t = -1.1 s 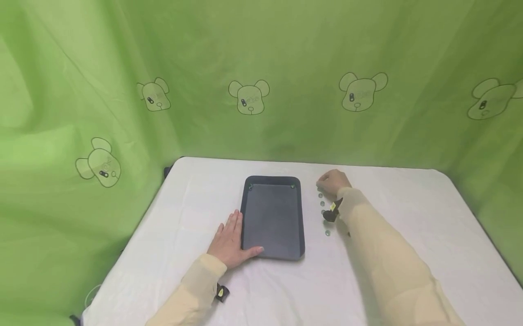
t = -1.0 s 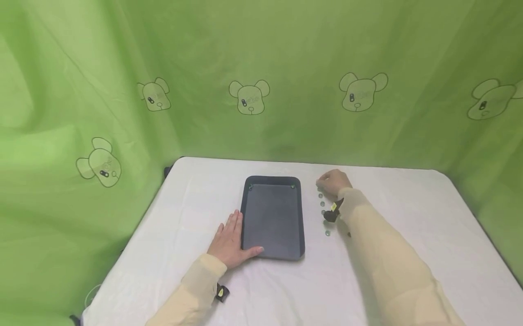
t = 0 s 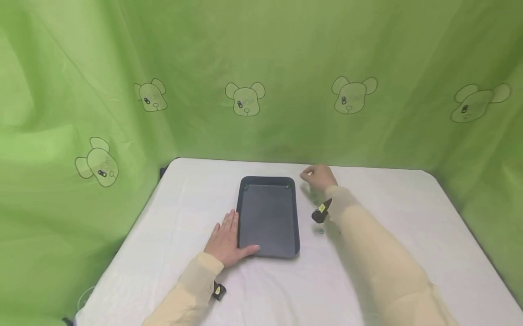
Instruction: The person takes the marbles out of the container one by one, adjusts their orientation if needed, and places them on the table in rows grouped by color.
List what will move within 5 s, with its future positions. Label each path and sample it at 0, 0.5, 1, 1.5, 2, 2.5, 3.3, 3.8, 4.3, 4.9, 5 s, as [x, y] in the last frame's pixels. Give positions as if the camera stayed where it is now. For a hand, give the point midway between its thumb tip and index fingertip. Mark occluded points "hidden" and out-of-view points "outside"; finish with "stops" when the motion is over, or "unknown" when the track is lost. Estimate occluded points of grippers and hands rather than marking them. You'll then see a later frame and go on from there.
green glass marble: [287, 187] [287, 187] hidden hidden hidden [286, 191] [322, 219] [327, 240] stops
right hand: [314, 175] [300, 182] [300, 186] [301, 187] [301, 189] [300, 191] [334, 220] [341, 237] [339, 240] [340, 239] [342, 235]

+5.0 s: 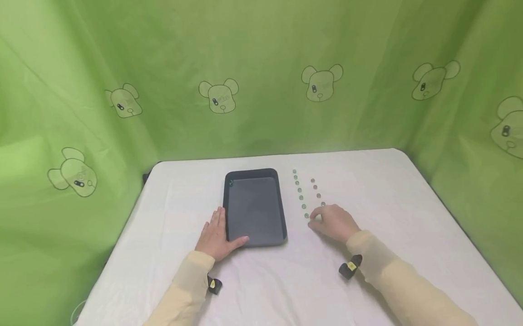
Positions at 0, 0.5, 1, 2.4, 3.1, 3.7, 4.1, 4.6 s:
green glass marble: [230, 184] [230, 184] [230, 184] hidden hidden hidden [236, 183] [257, 182]
right hand: [323, 219] [325, 192] [295, 184] [245, 184] [243, 188] [243, 190] [249, 184] [270, 182]

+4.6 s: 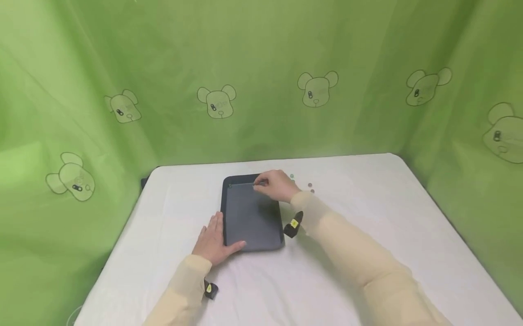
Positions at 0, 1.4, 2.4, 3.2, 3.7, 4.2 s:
green glass marble: [254, 186] [309, 235] stops
right hand: [267, 186] [321, 233] [319, 236] [320, 236] [314, 222] [297, 204]

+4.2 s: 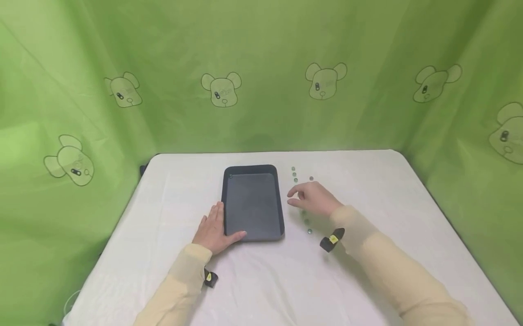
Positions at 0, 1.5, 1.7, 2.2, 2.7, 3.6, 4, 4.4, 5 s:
green glass marble: [230, 177] [230, 177] [230, 177] [230, 177] [232, 176] [234, 174] [255, 181] [285, 197] [309, 221]
right hand: [300, 198] [257, 177] [251, 178] [246, 179] [242, 182] [246, 174] [267, 182] [297, 198] [322, 222]

